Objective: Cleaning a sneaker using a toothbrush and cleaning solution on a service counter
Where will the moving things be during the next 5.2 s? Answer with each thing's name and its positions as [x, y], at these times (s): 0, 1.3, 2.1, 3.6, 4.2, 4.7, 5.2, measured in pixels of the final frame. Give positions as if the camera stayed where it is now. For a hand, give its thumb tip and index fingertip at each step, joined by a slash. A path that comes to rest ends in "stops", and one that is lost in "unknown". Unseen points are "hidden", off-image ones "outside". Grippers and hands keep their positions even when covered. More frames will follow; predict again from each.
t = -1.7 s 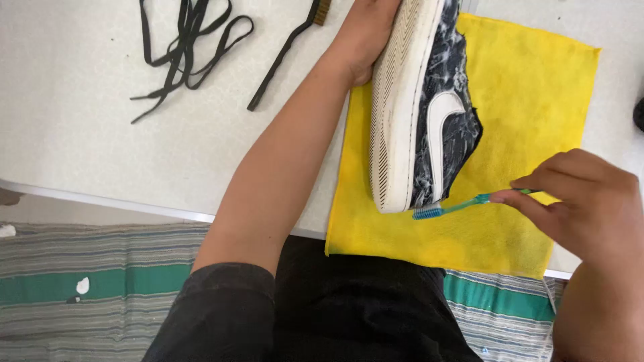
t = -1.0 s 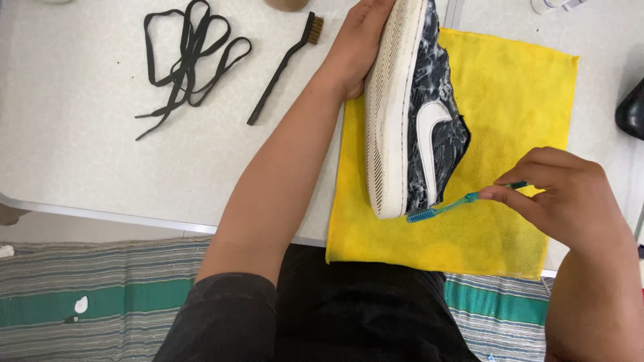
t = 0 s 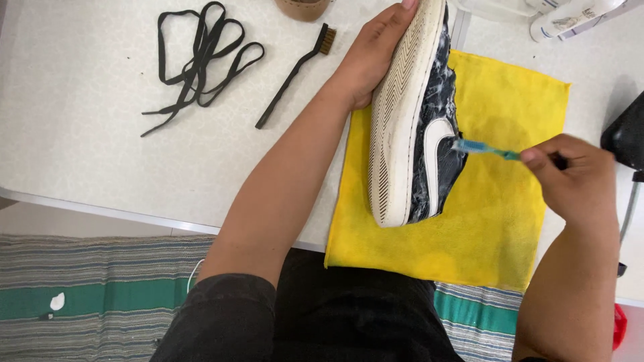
black and white soapy sneaker: [416, 113] [418, 127] [418, 124] [415, 121] stops
teal toothbrush: [509, 155] outside outside [498, 151] [481, 171] [518, 94] [491, 159]
left hand: outside/[431, 22] outside/[429, 28] outside/[436, 15] outside/[433, 12] outside/[432, 11] outside/[434, 11] outside/[436, 6]
right hand: [524, 153]/[528, 159] outside outside/[540, 1] [521, 147]/[524, 143] [496, 165]/[509, 164] [542, 84]/[555, 85] [510, 153]/[508, 150]

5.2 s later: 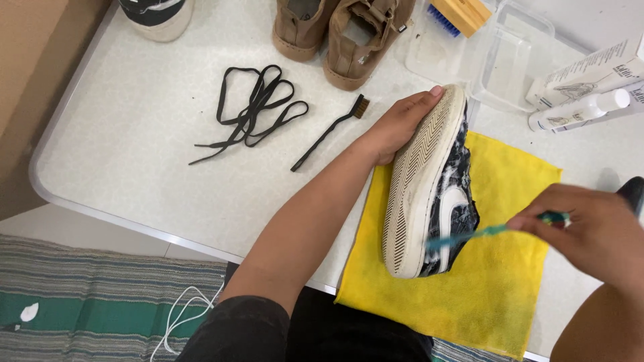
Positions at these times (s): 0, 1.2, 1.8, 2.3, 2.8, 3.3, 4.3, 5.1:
black and white soapy sneaker: [431, 185] [431, 179] [430, 180] [427, 177] [423, 180] [416, 182] [423, 183] [423, 182]
teal toothbrush: [495, 229] [507, 260] [503, 226] [495, 223] [483, 190] [477, 150] [499, 168] [487, 173]
left hand: [438, 89]/[454, 97] [437, 88]/[454, 100] [435, 88]/[451, 105] [427, 78]/[445, 111] [422, 74]/[447, 110] [415, 71]/[445, 107] [425, 73]/[449, 109] [421, 72]/[448, 109]
right hand: [512, 227]/[511, 224] [522, 258]/[534, 257] [519, 227]/[523, 235] [510, 224]/[511, 230] [496, 193]/[498, 196] [495, 146]/[494, 154] [520, 162]/[522, 165] [506, 168]/[508, 171]

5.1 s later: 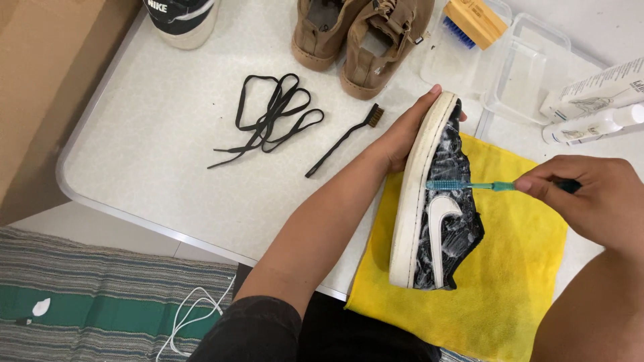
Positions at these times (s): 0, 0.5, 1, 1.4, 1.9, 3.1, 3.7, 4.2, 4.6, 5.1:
teal toothbrush: [501, 186] [507, 209] [522, 221] [513, 255] [506, 279] [506, 295] [488, 294] [505, 282] [530, 258] [518, 270]
left hand: [438, 85]/[463, 121] [444, 88]/[463, 119] [446, 91]/[465, 108] [447, 94]/[466, 113] [447, 96]/[465, 113] [443, 94]/[466, 116] [440, 92]/[459, 122] stops
right hand: [520, 182]/[522, 185] [527, 209]/[524, 203] [544, 224]/[550, 229] [535, 257]/[539, 256] [526, 280]/[529, 280] [531, 304]/[534, 292] [507, 297]/[512, 289] [520, 285]/[520, 279] [549, 261]/[548, 258] [534, 270]/[533, 268]

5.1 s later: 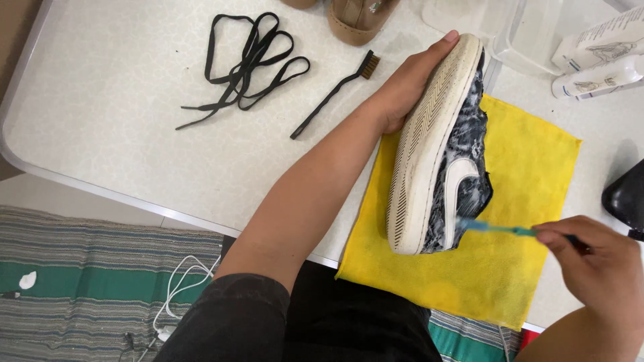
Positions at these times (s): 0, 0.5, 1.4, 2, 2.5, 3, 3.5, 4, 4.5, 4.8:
black and white soapy sneaker: [441, 147] [442, 145] [444, 146] [439, 146] [429, 150] [425, 154] stops
teal toothbrush: [521, 231] [509, 235] [533, 201] [512, 202] [504, 144] [501, 144] [494, 155] [496, 134] [494, 115] [494, 117]
left hand: [454, 33]/[476, 65] [456, 29]/[476, 64] [459, 29]/[479, 61] [452, 20]/[476, 62] [446, 19]/[474, 65] [444, 23]/[472, 67] stops
right hand: [539, 231]/[538, 229] [526, 237]/[524, 233] [553, 206]/[548, 207] [529, 207]/[522, 214] [520, 136]/[514, 144] [515, 136]/[508, 142] [508, 145]/[498, 151] [513, 129]/[505, 131] [516, 106]/[510, 113] [512, 111]/[506, 118]

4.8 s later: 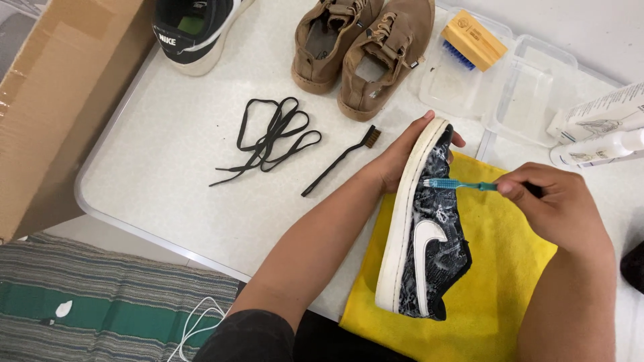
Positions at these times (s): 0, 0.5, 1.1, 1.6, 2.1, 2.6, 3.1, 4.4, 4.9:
teal toothbrush: [485, 187] [486, 190] [497, 190] [516, 184] [509, 197] [512, 198] [519, 214] [500, 240] [505, 232]
right hand: [501, 183]/[497, 188] [504, 188]/[499, 193] [516, 189]/[513, 191] [532, 179]/[535, 181] [528, 197]/[524, 198] [529, 192]/[528, 194] [539, 212]/[536, 217] [513, 234]/[506, 238] [522, 231]/[516, 229]

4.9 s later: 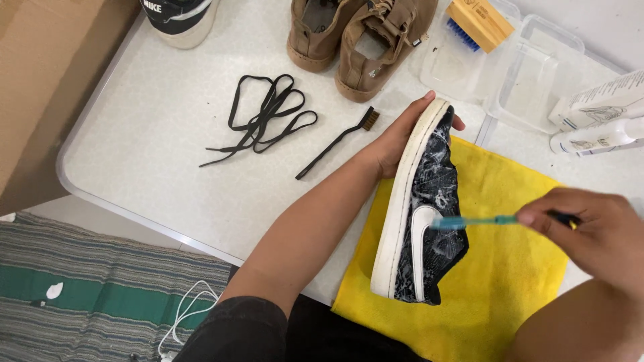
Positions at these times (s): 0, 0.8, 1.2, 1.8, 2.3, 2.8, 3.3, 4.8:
black and white soapy sneaker: [419, 203] [429, 205] [430, 205] [430, 205] [431, 205] stops
teal toothbrush: [504, 220] [531, 243] [517, 259] [510, 245] [538, 202] [505, 229] [513, 243] [507, 302]
left hand: [435, 91]/[460, 130] [443, 101]/[463, 121] [443, 101]/[461, 122] [443, 104]/[463, 124] [444, 103]/[459, 125] [445, 104]/[463, 124] [446, 105]/[463, 123] [448, 107]/[469, 116]
right hand: [521, 219]/[515, 217] [556, 243]/[554, 242] [536, 257]/[538, 261] [527, 242]/[527, 241] [561, 203]/[562, 203] [526, 228]/[533, 229] [534, 248]/[540, 246] [530, 307]/[529, 295]

